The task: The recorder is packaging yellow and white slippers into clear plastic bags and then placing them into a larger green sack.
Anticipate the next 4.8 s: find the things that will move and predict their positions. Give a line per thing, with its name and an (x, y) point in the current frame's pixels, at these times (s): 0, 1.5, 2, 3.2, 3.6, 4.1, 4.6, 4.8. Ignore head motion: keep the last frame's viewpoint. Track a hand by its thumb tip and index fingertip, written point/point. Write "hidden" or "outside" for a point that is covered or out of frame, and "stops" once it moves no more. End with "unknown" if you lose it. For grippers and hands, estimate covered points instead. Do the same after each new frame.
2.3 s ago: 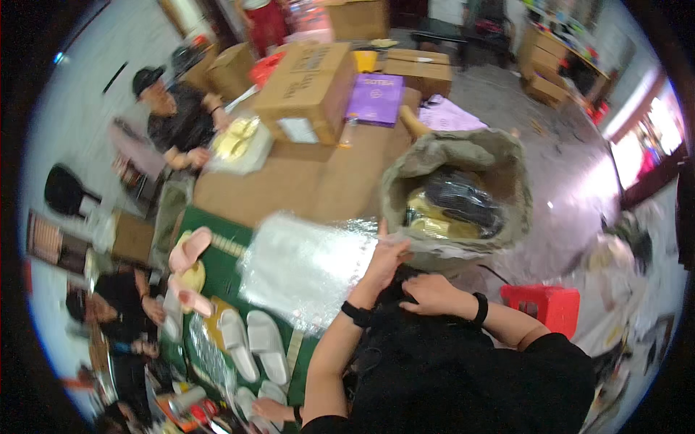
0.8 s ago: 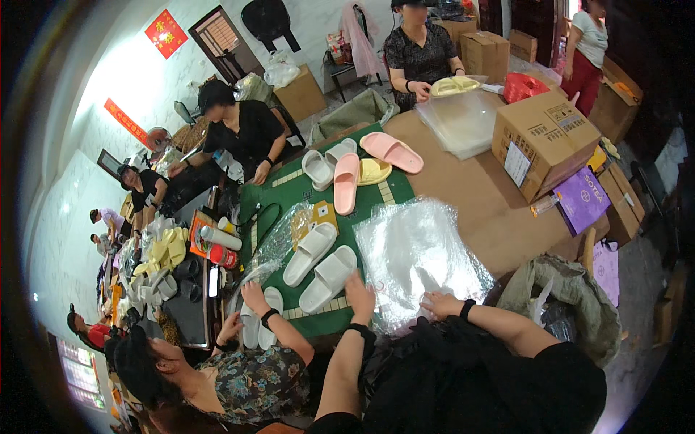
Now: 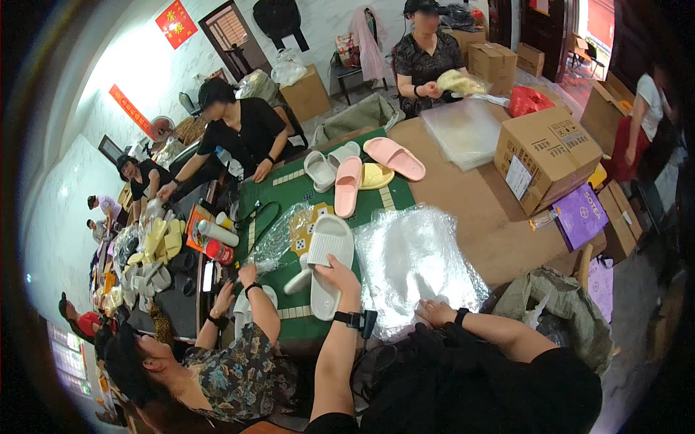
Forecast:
pair of white slippers: (326, 266) (411, 263) (419, 255) (457, 271) (454, 294) (452, 290) (454, 276) (455, 273)
clear plastic bag: (416, 266) (416, 266) (416, 266) (416, 266) (409, 257) (402, 249) (392, 239) (396, 239)
left hand: (334, 255)/(323, 255) (417, 329)/(423, 317) (415, 325)/(419, 318) (403, 296)/(407, 277) (389, 278)/(392, 272) (405, 263)/(401, 254) (416, 267)/(417, 251) (423, 268)/(427, 251)
right hand: (427, 321)/(416, 311) (403, 269)/(410, 258) (418, 261)/(427, 246) (470, 271)/(461, 261) (470, 294)/(456, 289) (462, 288)/(457, 285) (453, 282)/(460, 275) (450, 285)/(453, 276)

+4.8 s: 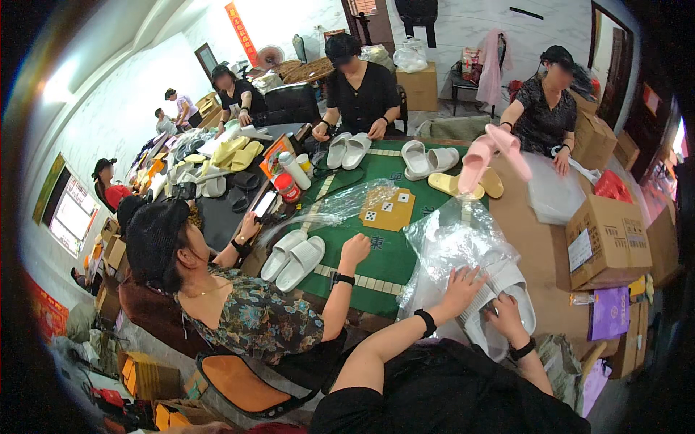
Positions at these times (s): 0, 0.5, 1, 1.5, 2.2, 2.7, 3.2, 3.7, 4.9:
pair of white slippers: (497, 306) (490, 288) (487, 290) (490, 298) (481, 308) (486, 294) (473, 283) (471, 287) (481, 272)
clear plastic bag: (460, 252) (474, 254) (477, 248) (467, 263) (472, 269) (488, 276) (476, 279) (469, 290) (479, 279)
left hand: (474, 288)/(485, 275) (474, 297)/(491, 286) (474, 308)/(488, 298) (459, 268)/(464, 256) (462, 298)/(473, 288) (469, 325)/(485, 319) (458, 336)/(468, 329) (449, 342)/(442, 338) (480, 320)/(472, 319)
right hand: (488, 314)/(494, 308) (485, 308)/(490, 304) (480, 309)/(485, 306) (487, 315)/(491, 312) (471, 314)/(475, 315) (470, 310)/(477, 305) (463, 300)/(471, 293) (443, 334)/(448, 332) (443, 333)/(458, 321)

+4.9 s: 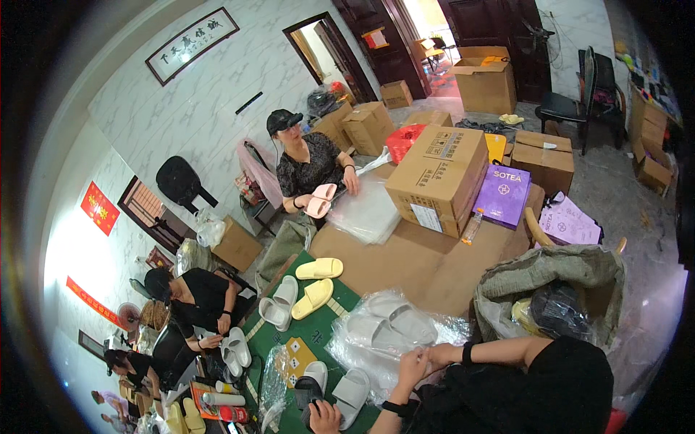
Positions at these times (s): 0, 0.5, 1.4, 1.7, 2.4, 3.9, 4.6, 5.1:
pair of white slippers: (391, 324) (392, 322) (411, 270) stops
pair of black slippers: (308, 395) (308, 395) (308, 395) (308, 395) (308, 424) (360, 349) (356, 342) (354, 348)
clear plastic bag: (395, 329) (394, 327) (413, 274) stops
left hand: (426, 350)/(423, 354) (438, 345)/(432, 340) (434, 375)/(432, 362) (402, 373)/(388, 364) (320, 410)/(310, 417) (428, 379)/(427, 380) (428, 384)/(426, 373) (434, 379)/(423, 367)
right hand: (427, 377)/(426, 359) (420, 344)/(422, 343) (423, 341)/(423, 334) (435, 356)/(424, 353) (436, 367)/(420, 358) (403, 352)/(407, 348) (378, 343)/(382, 335) (392, 331)/(395, 327)

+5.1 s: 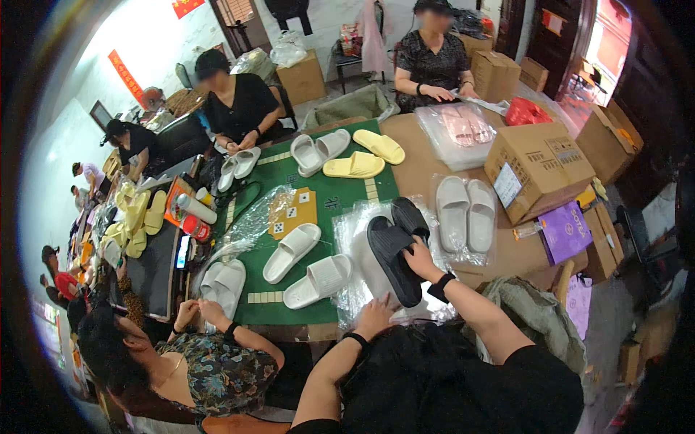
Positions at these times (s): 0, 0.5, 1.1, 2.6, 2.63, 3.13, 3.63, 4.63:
pair of black slippers: (401, 247) (437, 310) (422, 300) (395, 254) (396, 253) (372, 271) stops
clear plastic bag: (386, 266) (386, 266) (386, 244) (388, 256) (389, 255) (386, 259) stops
left hand: (397, 321)/(398, 303) (393, 296)/(402, 279) (374, 270)/(374, 260) (409, 293)/(417, 277) (407, 293)/(415, 278) (397, 427)/(409, 413) outside (399, 301)/(394, 275)
right hand: (405, 251)/(408, 249) (453, 313)/(448, 314) (430, 300)/(425, 299) (399, 263)/(405, 249) (400, 266)/(403, 252) (416, 291)/(417, 278) (417, 285)/(416, 274) (400, 297)/(399, 273)

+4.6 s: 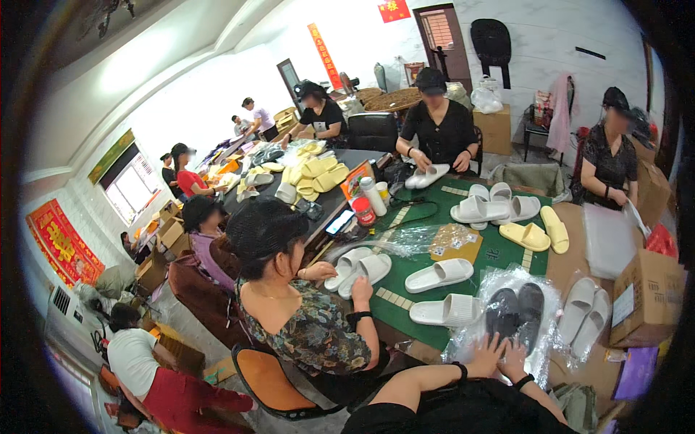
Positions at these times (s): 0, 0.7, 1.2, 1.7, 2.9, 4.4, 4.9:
pair of black slippers: (515, 315) (516, 315) (517, 316) (514, 318) (517, 315) (524, 305) (589, 270)
clear plastic bag: (510, 318) (511, 320) (514, 320) (509, 321) (513, 320) (524, 309) (588, 273)
left hand: (494, 363)/(506, 338) (477, 353)/(477, 342) (485, 355)/(485, 348) (477, 361)/(473, 347) (500, 366)/(510, 359) (479, 370)/(489, 360) (476, 371)/(489, 362)
right hand: (496, 361)/(509, 340) (499, 363)/(516, 342) (519, 354)/(532, 340) (495, 367)/(498, 367) (514, 360)/(498, 367) (542, 321)/(536, 321) (579, 285)/(576, 285)

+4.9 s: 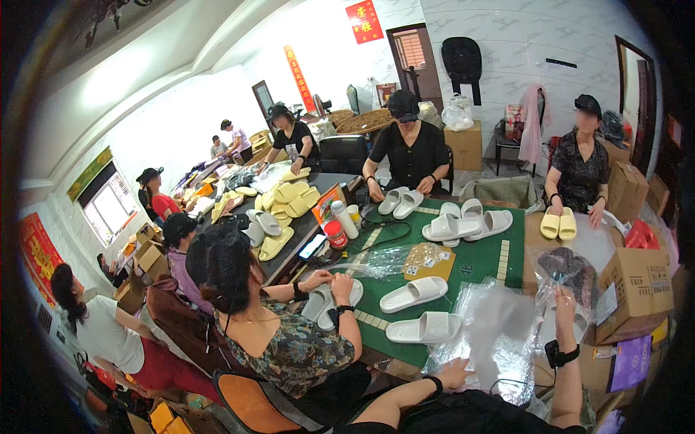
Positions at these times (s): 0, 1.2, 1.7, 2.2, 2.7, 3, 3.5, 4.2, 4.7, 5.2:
pair of black slippers: (566, 276) (568, 304) stops
pair of white slippers: (419, 311) (419, 311) (422, 313) (423, 312) (433, 309) (466, 302) (491, 339) (502, 350) (504, 344) (500, 342)
clear plastic bag: (566, 279) (568, 307) stops
left hand: (461, 383)/(474, 372) (425, 321)/(411, 309) (433, 319)/(414, 305) (437, 315)/(421, 300) (439, 307)/(436, 303) (468, 304)/(468, 301) (489, 331)/(495, 333) (479, 367)/(475, 361) (481, 384)/(487, 371) (474, 392)/(484, 383)
right hand: (557, 291)/(554, 291) (475, 376)/(481, 361) (477, 377)/(487, 363) (479, 377)/(487, 365) (477, 378)/(488, 363) (480, 376)/(487, 365) (486, 376)/(498, 357) (516, 369)/(521, 361) (499, 362)/(507, 349) (492, 351)/(504, 343)

